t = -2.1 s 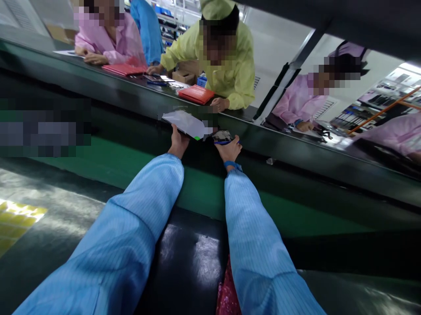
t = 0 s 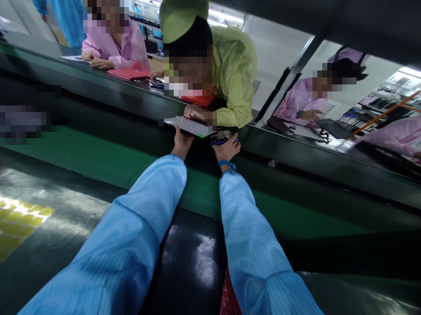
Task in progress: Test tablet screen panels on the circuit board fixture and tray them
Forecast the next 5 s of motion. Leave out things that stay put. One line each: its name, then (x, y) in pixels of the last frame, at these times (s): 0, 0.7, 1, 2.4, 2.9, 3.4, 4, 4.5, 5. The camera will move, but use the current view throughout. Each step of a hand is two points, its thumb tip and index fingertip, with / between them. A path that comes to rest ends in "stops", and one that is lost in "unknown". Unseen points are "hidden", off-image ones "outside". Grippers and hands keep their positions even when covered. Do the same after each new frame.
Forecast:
tablet screen panel with flex cable: (189, 126) (190, 126) (189, 126) (189, 126) (188, 127) (169, 137) outside outside outside
blue pen: (222, 142) (230, 142) (232, 142) (233, 141) (233, 141) (227, 143) hidden hidden hidden
circuit board test fixture: (221, 136) (228, 136) (230, 136) (232, 136) (230, 135) (220, 132) hidden outside hidden
left hand: (176, 124)/(186, 118) (176, 124)/(186, 117) (177, 124)/(186, 117) (177, 125)/(190, 119) (176, 125)/(188, 119) (140, 138)/(154, 127) outside unknown
right hand: (212, 143)/(236, 134) (221, 144)/(246, 133) (222, 143)/(246, 132) (224, 144)/(247, 131) (223, 144)/(249, 130) (216, 136)/(245, 143) unknown

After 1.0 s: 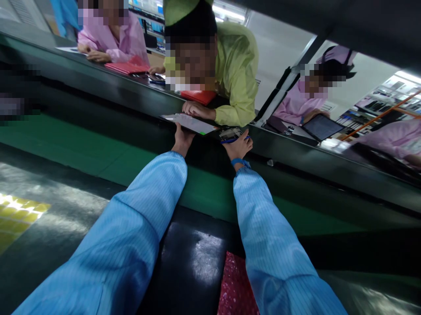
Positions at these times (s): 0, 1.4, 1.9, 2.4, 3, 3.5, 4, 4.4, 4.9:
tablet screen panel with flex cable: (189, 123) (189, 123) (188, 124) (169, 134) outside outside outside outside outside
blue pen: (232, 140) (233, 139) (233, 139) (228, 140) hidden outside hidden outside outside
circuit board test fixture: (230, 134) (232, 134) (230, 134) (222, 130) hidden outside hidden outside outside
left hand: (177, 121)/(187, 114) (177, 122)/(190, 116) (176, 122)/(188, 116) (140, 134)/(154, 123) outside unknown
right hand: (222, 141)/(246, 131) (224, 142)/(247, 130) (223, 142)/(249, 128) (218, 133)/(246, 141) unknown

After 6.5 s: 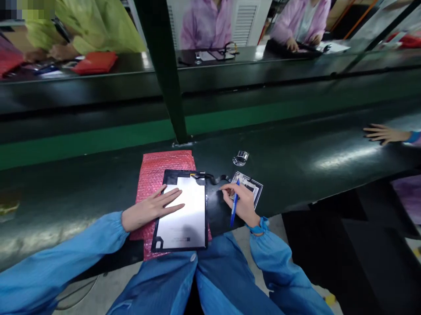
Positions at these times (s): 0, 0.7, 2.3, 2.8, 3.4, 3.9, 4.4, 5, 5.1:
tablet screen panel with flex cable: (182, 211) (182, 211) (182, 211) (182, 211) (181, 205) (182, 203) (194, 191) (183, 207) (183, 207)
blue pen: (235, 203) (246, 188) (235, 179) (256, 188) (256, 191) (254, 189) (254, 187) (236, 184) (235, 184)
left hand: (160, 206)/(184, 205) (224, 176)/(223, 176) unknown
right hand: (225, 189)/(221, 189) (240, 179)/(241, 171) (231, 182)/(234, 173) (251, 179)/(250, 176) (252, 183)/(250, 185) (251, 184)/(248, 182) (250, 182)/(247, 181) (231, 183)/(234, 176) (230, 183)/(234, 176)

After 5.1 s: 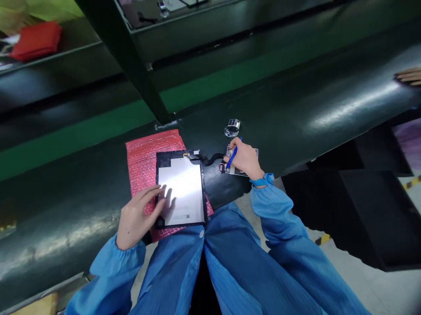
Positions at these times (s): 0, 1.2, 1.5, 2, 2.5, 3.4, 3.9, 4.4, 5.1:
tablet screen panel with flex cable: (180, 189) (166, 180) (166, 176) (168, 175) (173, 171) (172, 179) (165, 190) (147, 183) (138, 178)
blue pen: (232, 157) (207, 183) (200, 189) (198, 179) (209, 172) (207, 182) (195, 206) (213, 189) (234, 129)
stack of red bubble wrap sleeves: (153, 179) (153, 179) (153, 179) (153, 179) (155, 184) (163, 185) (165, 192) (150, 185) (141, 180)
left hand: (163, 199)/(163, 191) (147, 187)/(141, 181) (146, 185)/(142, 179) (139, 186)/(139, 184) (135, 184)/(138, 184) (132, 200)/(131, 189) (145, 199)/(148, 195) (136, 182)/(133, 176) (123, 179)/(125, 180)
right hand: (227, 157)/(230, 149) (180, 182)/(171, 154) (178, 182)/(170, 176) (188, 172)/(188, 155) (192, 166)/(198, 149) (196, 169)/(199, 151) (189, 198)/(189, 170) (202, 177)/(197, 165) (228, 124)/(235, 121)

